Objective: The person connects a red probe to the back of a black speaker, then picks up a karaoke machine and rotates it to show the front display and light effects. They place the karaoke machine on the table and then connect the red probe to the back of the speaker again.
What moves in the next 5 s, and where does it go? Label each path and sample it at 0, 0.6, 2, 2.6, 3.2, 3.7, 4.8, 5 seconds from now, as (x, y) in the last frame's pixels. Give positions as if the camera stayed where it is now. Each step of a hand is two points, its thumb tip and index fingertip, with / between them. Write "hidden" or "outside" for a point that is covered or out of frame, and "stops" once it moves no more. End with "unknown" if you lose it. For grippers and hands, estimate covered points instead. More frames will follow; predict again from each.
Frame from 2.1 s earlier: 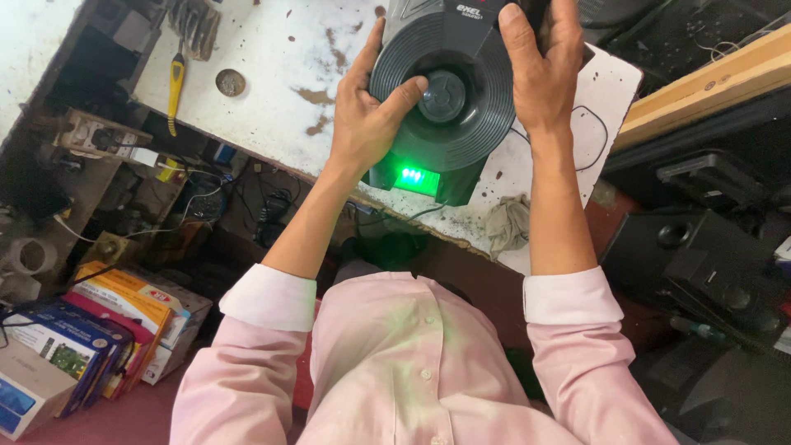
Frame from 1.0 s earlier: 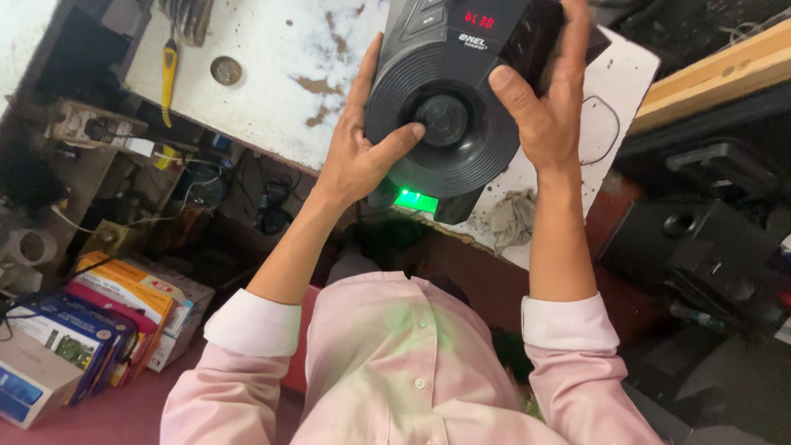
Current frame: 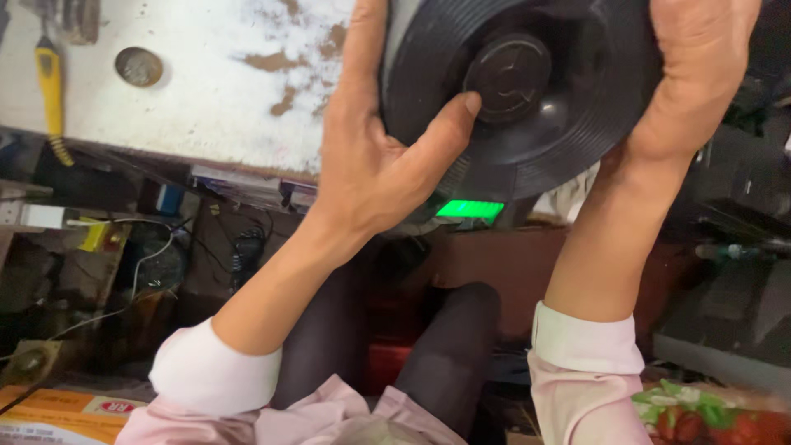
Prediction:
black karaoke speaker with LED display: (513, 68) (468, 169) outside outside outside outside (463, 45) (458, 54)
left hand: (456, 113)/outside (413, 171)/(348, 83) outside outside outside outside (408, 103)/(356, 10) (399, 116)/(357, 40)
right hand: (648, 16)/outside (548, 177)/(626, 96) outside outside outside outside (479, 127)/(531, 70) (477, 138)/(493, 88)

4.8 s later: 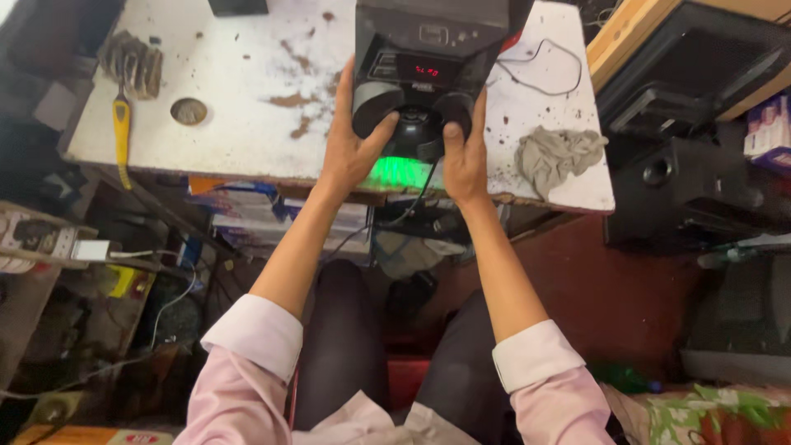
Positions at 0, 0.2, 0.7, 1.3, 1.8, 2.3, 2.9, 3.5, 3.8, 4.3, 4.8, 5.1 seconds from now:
black karaoke speaker with LED display: (426, 59) (426, 68) (426, 68) (428, 71) stops
left hand: (395, 114)/(351, 53) (389, 128)/(353, 79) (379, 139)/(355, 102) (386, 149)/(351, 105) (386, 149)/(350, 105) (385, 150)/(351, 106) (385, 149)/(352, 107) (376, 146)/(353, 108) stops
right hand: (450, 124)/(482, 83) (451, 136)/(458, 104) (449, 147)/(442, 123) (401, 162)/(447, 131) (404, 198)/(414, 198) (397, 190)/(405, 194) (456, 165)/(455, 178) (489, 139)/(480, 157) (489, 141)/(479, 157) stops

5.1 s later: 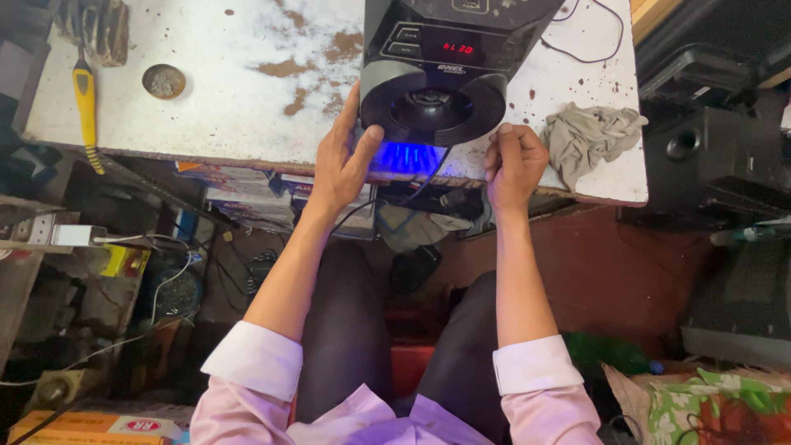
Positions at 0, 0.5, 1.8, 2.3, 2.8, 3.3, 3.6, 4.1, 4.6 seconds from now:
left hand: (379, 130)/(357, 82) (377, 131)/(357, 83) (379, 127)/(358, 80) (379, 128)/(357, 81) (380, 131)/(356, 83) (380, 132)/(357, 86) (350, 157)/(334, 118) (274, 275)/(275, 307) (459, 361)/(478, 304)
right hand: (507, 126)/(495, 143) (507, 129)/(495, 146) (469, 131)/(486, 133) (532, 13)/outside (433, 74)/outside (458, 8)/outside (616, 68)/(575, 56) (523, 146)/(512, 150) (449, 269)/(402, 247)

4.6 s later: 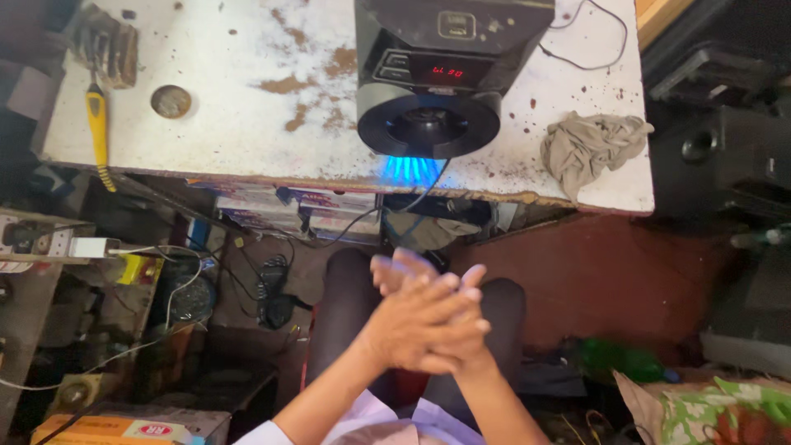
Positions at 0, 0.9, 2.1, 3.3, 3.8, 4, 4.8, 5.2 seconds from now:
black karaoke speaker with LED display: (445, 52) (445, 52) (445, 52) outside (406, 32) (412, 32) (403, 29) (405, 33)
left hand: (462, 372)/(480, 316) (338, 305)/(326, 277) (539, 44)/outside outside outside (386, 106)/(305, 24) (402, 134)/(310, 51) (401, 134)/(312, 56)
right hand: (449, 282)/(402, 260) (523, 130)/(528, 132) (537, 132)/(521, 148) (461, 113)/(479, 77) (422, 178)/(415, 154) (493, 152)/(496, 144) (451, 121)/(461, 109) (456, 132)/(466, 131)

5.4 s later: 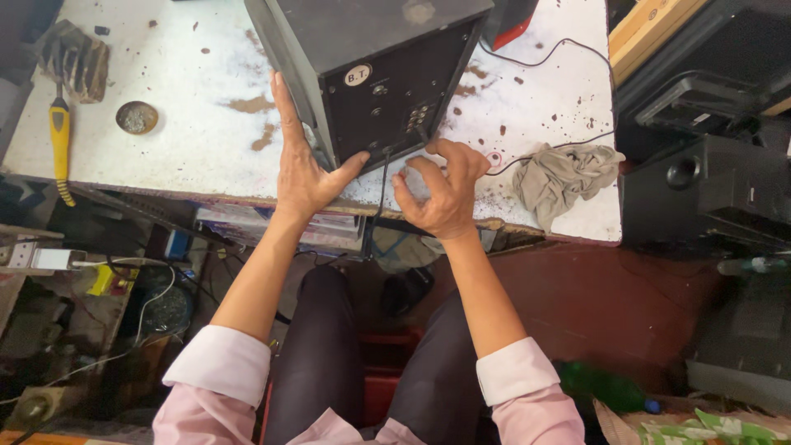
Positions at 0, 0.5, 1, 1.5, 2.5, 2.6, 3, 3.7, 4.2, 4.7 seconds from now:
black karaoke speaker with LED display: (367, 62) (370, 65) (378, 67) (372, 71) (380, 82) (381, 78) (380, 76) stops
red probe plug with cable: (416, 163) (400, 195) (400, 195) (400, 195) (400, 202) (406, 190) (430, 143) (426, 137) stops
black plug with cable: (423, 133) (419, 134) (418, 138) (420, 132) (424, 190) (424, 196) (424, 196) hidden hidden hidden
left hand: (365, 159)/(271, 77) (367, 158)/(272, 83) (365, 162)/(271, 81) (390, 98)/(320, 7) (409, 62)/(381, 30) (407, 62)/(376, 31) (406, 62)/(383, 24) (410, 66)/(392, 9) (406, 72)/(387, 9) (406, 63)/(388, 4)
right hand: (399, 175)/(413, 165) (418, 138)/(425, 143) (424, 144)/(422, 147) (421, 131)/(428, 149) (412, 204)/(402, 195) (442, 164)/(433, 160) (433, 150)/(433, 149) (429, 142)/(426, 142) (426, 137)/(426, 141) (426, 143)/(433, 137)

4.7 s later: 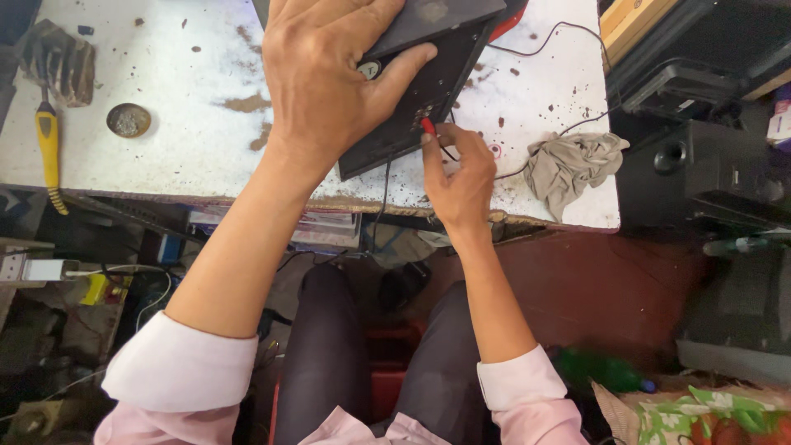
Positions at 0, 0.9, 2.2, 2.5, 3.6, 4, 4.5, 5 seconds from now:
left hand: (415, 53)/outside (410, 56)/(400, 0) (411, 59)/(400, 9) (409, 59)/outside (410, 56)/(401, 11) (413, 57)/(397, 20) stops
right hand: (430, 136)/(437, 129) (426, 146)/(441, 127) (420, 136)/(425, 139) (413, 129)/(421, 140) (416, 132)/(422, 133) (426, 142)/(427, 140) (419, 144)/(425, 145) (413, 136)/(421, 145)

